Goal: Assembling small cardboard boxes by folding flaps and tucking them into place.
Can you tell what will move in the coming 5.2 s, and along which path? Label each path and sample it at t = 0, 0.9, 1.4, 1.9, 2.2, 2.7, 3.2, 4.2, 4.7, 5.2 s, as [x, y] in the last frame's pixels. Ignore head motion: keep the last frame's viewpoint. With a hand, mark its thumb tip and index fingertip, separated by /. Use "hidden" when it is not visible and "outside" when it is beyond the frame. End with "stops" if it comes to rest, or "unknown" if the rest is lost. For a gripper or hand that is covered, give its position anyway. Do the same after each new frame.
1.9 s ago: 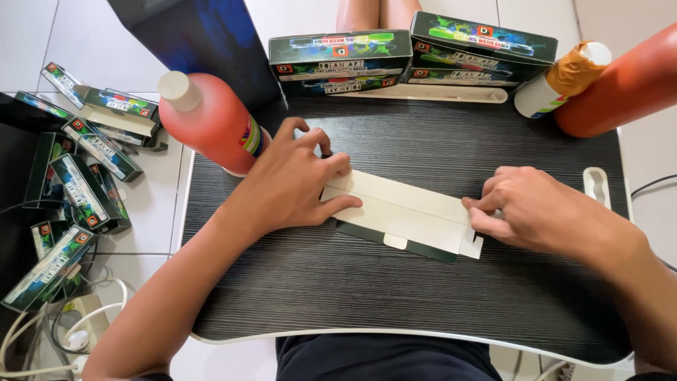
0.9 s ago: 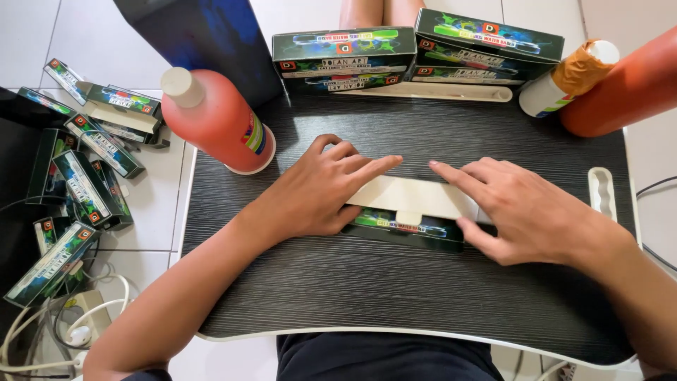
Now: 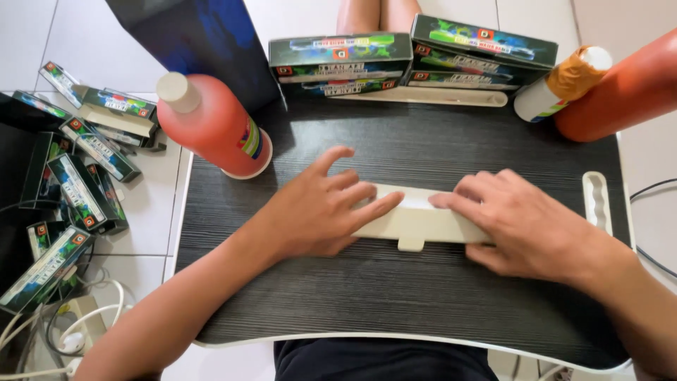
flat cardboard box blank, printed black and green with cream inside: [413, 217] [403, 238] [402, 242] [400, 238] [402, 234] [403, 234] [404, 237] [416, 263] [406, 266] [421, 264]
left hand: [359, 218]/[399, 188] [377, 227]/[380, 217] [376, 233]/[390, 202] [350, 216]/[348, 206] [338, 211]/[336, 200] [342, 243]/[336, 202] [368, 242]/[383, 177] [379, 224]/[395, 212] [370, 222]/[402, 187] [379, 210]/[392, 190]
right hand: [475, 248]/[436, 197] [427, 249]/[431, 238] [425, 252]/[414, 206] [446, 228]/[434, 215] [473, 228]/[456, 219] [459, 239]/[469, 213] [443, 261]/[432, 188] [439, 228]/[428, 223] [440, 223]/[444, 220] [431, 215]/[424, 202]

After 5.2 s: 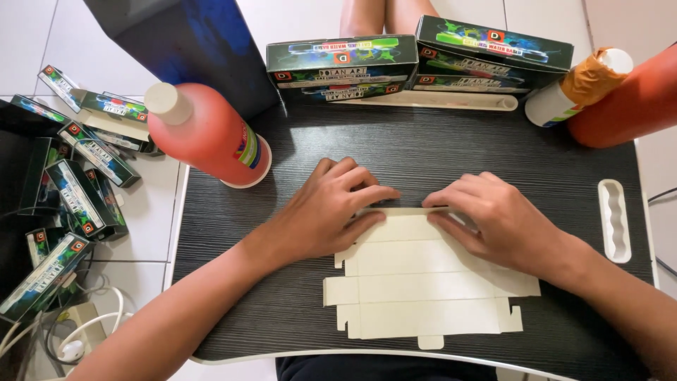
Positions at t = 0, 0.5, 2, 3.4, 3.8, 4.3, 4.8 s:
flat cardboard box blank, printed black and green with cream inside: [425, 273] [412, 276] [418, 276] [419, 253] [419, 251] [421, 249] [420, 233]
left hand: [381, 217]/[395, 196] [386, 219]/[388, 215] [378, 241]/[361, 215] [386, 244]/[381, 226] [368, 228]/[378, 216] [370, 239]/[381, 205] [353, 195]/[382, 161]
right hand: [435, 221]/[429, 208] [432, 231]/[402, 216] [458, 236]/[475, 223] [433, 244]/[411, 206] [445, 226]/[435, 215] [463, 239]/[450, 202] [456, 207]/[454, 198]

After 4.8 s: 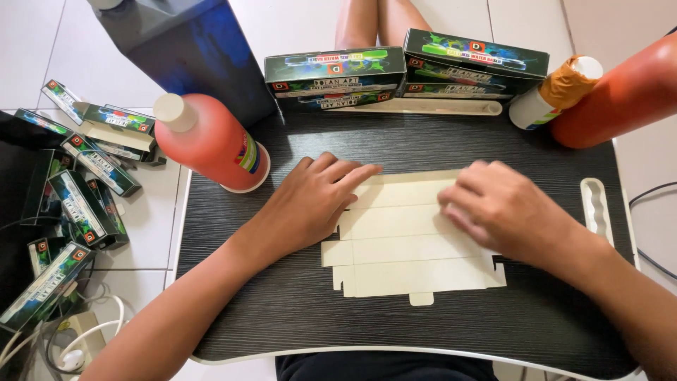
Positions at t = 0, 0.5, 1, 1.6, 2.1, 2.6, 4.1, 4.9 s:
flat cardboard box blank, printed black and green with cream inside: [415, 234] [415, 224] [407, 232] [418, 239] [413, 251] [411, 252] [419, 231] [419, 228]
left hand: [350, 198]/[376, 165] [347, 255]/[350, 248] [382, 245]/[403, 225] [385, 255]/[398, 167] [378, 235]/[394, 219] [378, 230]/[384, 217] [345, 196]/[359, 176] [356, 205]/[360, 176]
right hand: [449, 208]/[446, 199] [447, 242]/[428, 227] [438, 243]/[408, 224] [443, 252]/[432, 165] [436, 257]/[408, 216] [425, 234]/[421, 228] [473, 195]/[496, 188] [490, 199]/[497, 188]

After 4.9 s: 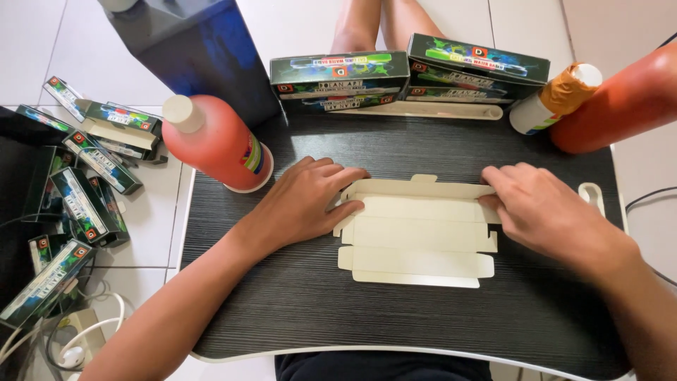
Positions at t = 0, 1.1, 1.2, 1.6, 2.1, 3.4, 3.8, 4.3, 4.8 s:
left hand: [357, 205]/[361, 177] [351, 198]/[358, 185] [354, 195]/[359, 185] [359, 192]/[360, 182] [355, 188]/[361, 171] [358, 199]/[358, 195] [360, 201]/[359, 195] [356, 206]/[373, 197] [358, 230]/[374, 199]
right hand: [488, 201]/[495, 191] [491, 210]/[466, 177] [484, 204]/[466, 181] [476, 195]/[467, 181] [469, 195]/[467, 183] [485, 211]/[470, 201] [481, 211]/[472, 203] [477, 214]/[458, 199] [469, 223]/[456, 200]

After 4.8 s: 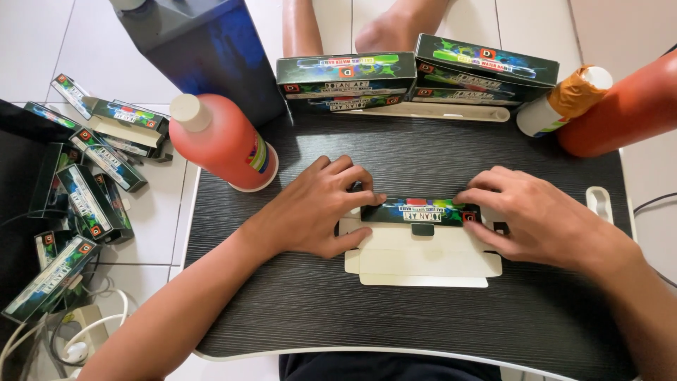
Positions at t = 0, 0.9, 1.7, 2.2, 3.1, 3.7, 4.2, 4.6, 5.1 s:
flat cardboard box blank, printed black and green with cream inside: [423, 239] [426, 247] [426, 240] [428, 228] [427, 222] [414, 224] [416, 223] [428, 225] [432, 224]
left hand: [365, 231]/[380, 200] [398, 240]/[390, 212] [392, 207]/[385, 187] [355, 200]/[379, 175] [376, 226]/[388, 202] [406, 340]/[417, 275] [381, 242]/[390, 219] [396, 260]/[401, 229] [403, 264]/[415, 218]
right hand: [476, 225]/[463, 202] [458, 246]/[451, 218] [477, 210]/[460, 192] [492, 211]/[467, 176] [473, 221]/[476, 207] [432, 282]/[433, 246] [421, 254]/[435, 234] [441, 218]/[466, 152] [483, 177]/[494, 156]

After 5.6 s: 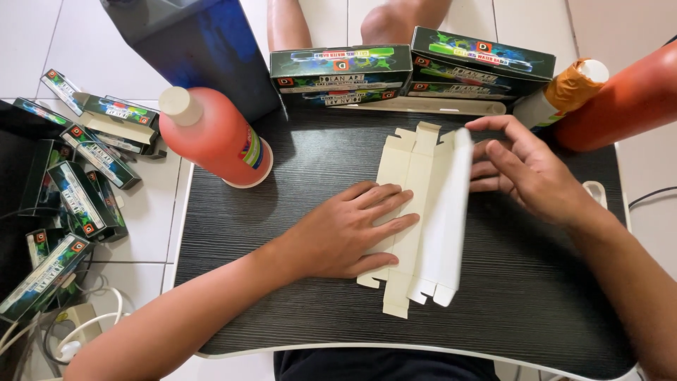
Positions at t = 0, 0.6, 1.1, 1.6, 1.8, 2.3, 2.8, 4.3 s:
flat cardboard box blank, printed black and green with cream inside: [421, 219] [401, 219] [402, 219] [402, 218] [401, 219] [400, 219] [402, 219] [446, 219]
left hand: [400, 261]/[412, 214] [358, 220]/[381, 215] [395, 254]/[415, 214] [400, 259]/[412, 202] [399, 258]/[410, 196] [400, 262]/[409, 195] [398, 235]/[407, 192] [398, 250]/[409, 208]
right hand: [491, 144]/[469, 124] [436, 204]/[435, 195] [434, 202]/[434, 197] [438, 185]/[442, 182] [437, 188]/[442, 189] [420, 252]/[428, 254] [413, 271]/[419, 267] [462, 195]/[459, 129]

